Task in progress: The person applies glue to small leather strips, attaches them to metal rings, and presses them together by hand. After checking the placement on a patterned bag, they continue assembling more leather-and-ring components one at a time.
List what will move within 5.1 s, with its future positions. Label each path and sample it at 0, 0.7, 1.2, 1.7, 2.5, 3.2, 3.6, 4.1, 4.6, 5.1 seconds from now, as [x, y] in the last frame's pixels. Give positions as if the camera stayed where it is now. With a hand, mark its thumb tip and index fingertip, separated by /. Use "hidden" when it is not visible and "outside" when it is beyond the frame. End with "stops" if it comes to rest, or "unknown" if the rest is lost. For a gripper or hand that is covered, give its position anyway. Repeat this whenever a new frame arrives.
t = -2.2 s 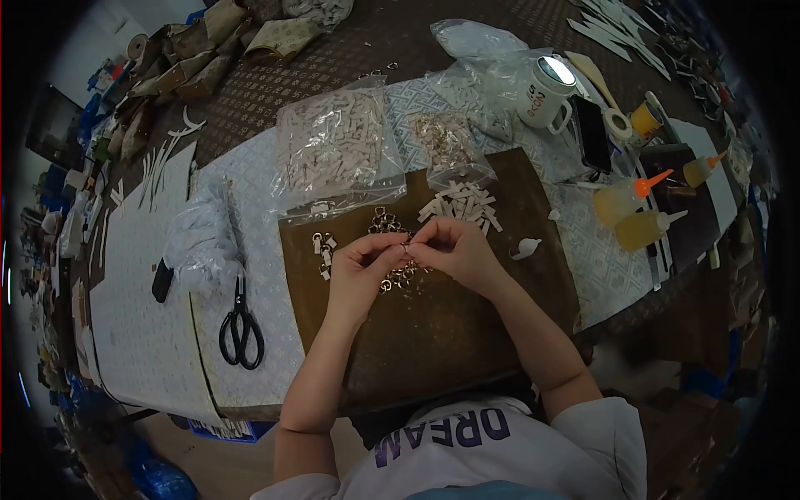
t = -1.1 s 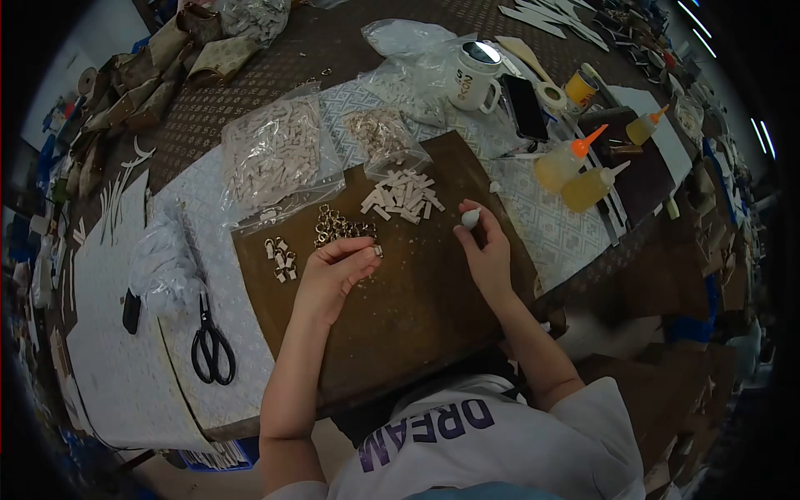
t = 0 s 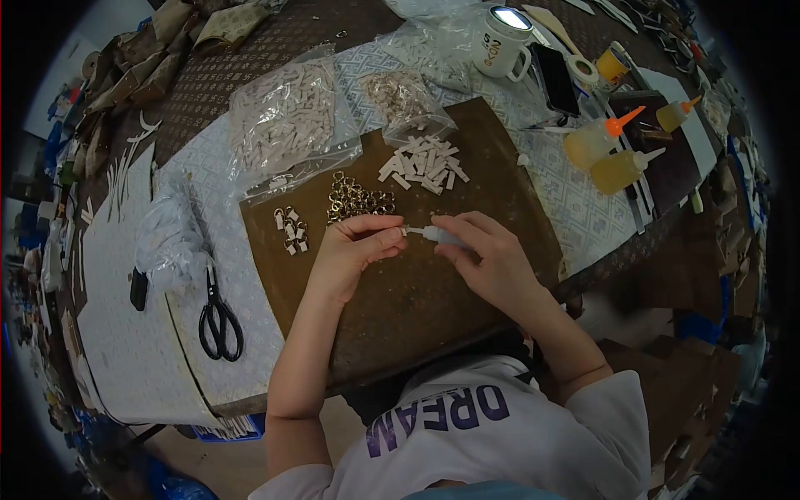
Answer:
small white glue bottle: [441, 235] [470, 208] [488, 196] [494, 191] [513, 178] stops
metal ring with folded leather strip: [402, 231] [401, 227] [402, 231] [401, 230] [394, 230] [383, 224] [377, 218] [366, 211] stops
small beige leather strip: hidden hidden hidden hidden hidden [398, 179] [380, 171] [377, 163] [374, 168] [369, 174]
left hand: [394, 232]/[397, 221] [388, 229]/[393, 218] [394, 232]/[395, 221] [393, 232]/[394, 222] [389, 230]/[370, 224] [379, 224]/[351, 228] [372, 220]/[344, 224] [361, 210]/[333, 221] stops
right hand: [448, 250]/[440, 221] [468, 221]/[465, 199] [483, 205]/[487, 183] [488, 200]/[493, 180] [499, 189]/[505, 169] [397, 186]/[409, 180] [386, 184]/[395, 177] [388, 167]/[381, 163] [383, 173]/[375, 166] [382, 174]/[372, 169]

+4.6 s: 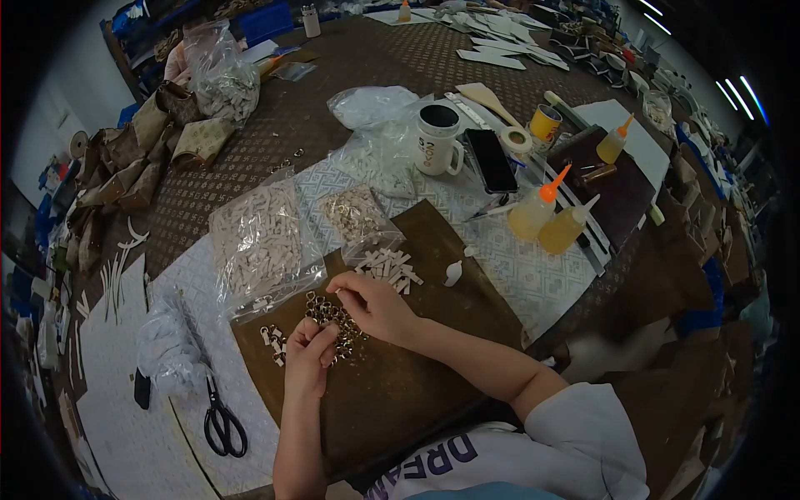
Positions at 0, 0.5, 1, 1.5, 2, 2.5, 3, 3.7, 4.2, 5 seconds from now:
metal ring with folded leather strip: [336, 327] [334, 328] [335, 327] [333, 327] [325, 325] [320, 317] [329, 317] [271, 330] hidden hidden
small beige leather strip: [335, 292] [332, 298] [331, 300] [329, 301] [329, 300] hidden hidden [340, 283] [342, 270] [340, 275]
left hand: [333, 330]/[309, 343] [331, 327]/[307, 343] [331, 328]/[306, 345] [330, 327]/[307, 344] [321, 324]/[300, 341] [312, 320]/[311, 311] [320, 325]/[320, 316] [272, 327]/[270, 323] [295, 313]/[297, 305] [318, 296]/[315, 289]
right hand: [343, 295]/[336, 291] [342, 297]/[334, 293] [342, 300]/[332, 296] [338, 301]/[332, 299] [338, 300]/[329, 298] [328, 321]/[330, 315] [331, 321]/[340, 322] [342, 288]/[332, 282] [350, 274]/[343, 272] [342, 276]/[338, 276]

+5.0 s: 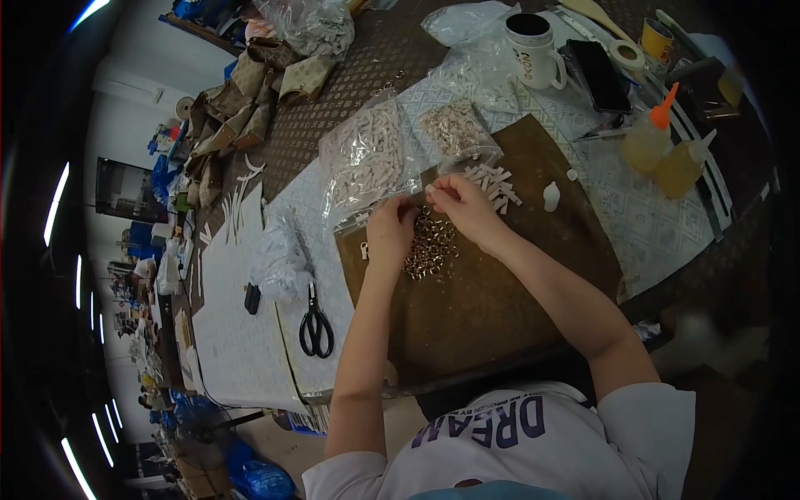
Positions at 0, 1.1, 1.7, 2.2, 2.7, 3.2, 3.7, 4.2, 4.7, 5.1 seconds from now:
small white glue bottle: [551, 195] [551, 195] [551, 195] [551, 195] [551, 195] [551, 195] [551, 195] [556, 192] [488, 252] [481, 264]
small beige leather strip: [430, 190] [405, 237] [408, 239] [406, 239] [401, 237] [402, 237] [408, 242] [431, 255] [447, 262] [448, 262]
gold metal ring clasp: [414, 207] [409, 236] [407, 236] [406, 236] [398, 233] [402, 233] [415, 242] [430, 251] [444, 260] [445, 261]
left hand: [411, 210]/[410, 203] [398, 240]/[404, 227] [403, 242]/[402, 231] [401, 243]/[400, 231] [393, 241]/[396, 231] [395, 239]/[397, 231] [398, 246]/[401, 234] [421, 259]/[428, 247] [436, 265]/[443, 253] [437, 262]/[444, 252]
right hand: [431, 191]/[430, 191] [414, 231]/[413, 229] [414, 240]/[417, 234] [411, 236]/[413, 232] [409, 240]/[405, 230] [408, 235]/[402, 222] [434, 278]/[423, 273] [542, 202]/[559, 172] [484, 265]/[485, 234] [484, 272]/[472, 248]

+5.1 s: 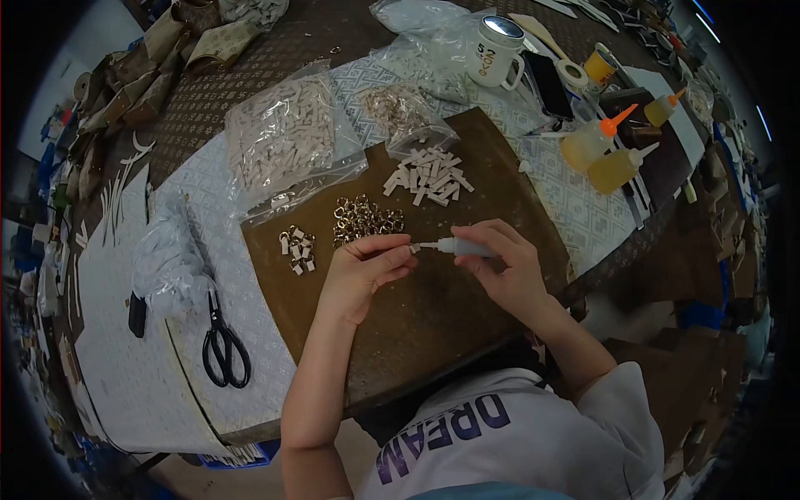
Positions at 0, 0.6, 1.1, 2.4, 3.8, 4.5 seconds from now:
small white glue bottle: [465, 247] [456, 249] [457, 251] [495, 198] [508, 178] [506, 178]
small beige leather strip: [414, 249] [413, 248] [417, 251] [414, 246] [413, 252] [373, 232]
left hand: [402, 250]/[406, 239] [403, 251]/[406, 240] [407, 253]/[408, 242] [401, 249]/[403, 236] [409, 255]/[397, 252] [368, 232]/[341, 250]
right hand: [465, 257]/[460, 228] [459, 264]/[454, 236] [461, 262]/[456, 238] [504, 209]/[495, 193] [496, 190]/[508, 170] [423, 198]/[423, 192]

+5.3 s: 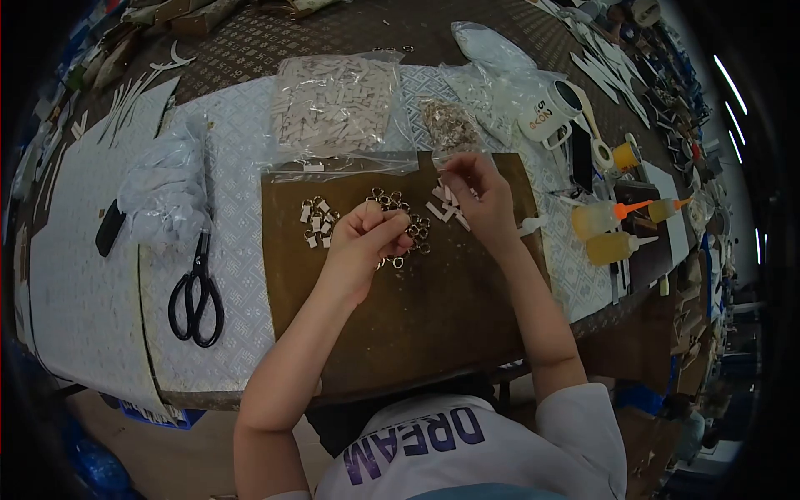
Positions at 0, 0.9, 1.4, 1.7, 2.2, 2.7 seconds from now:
small beige leather strip: [442, 179] [420, 203] [419, 207] [425, 191] [413, 201] [415, 194]
right hand: [448, 179]/[448, 172] [425, 224]/[425, 213] [425, 225]/[425, 217] [428, 219]/[427, 204] [420, 227]/[416, 212] [427, 218]/[418, 203]

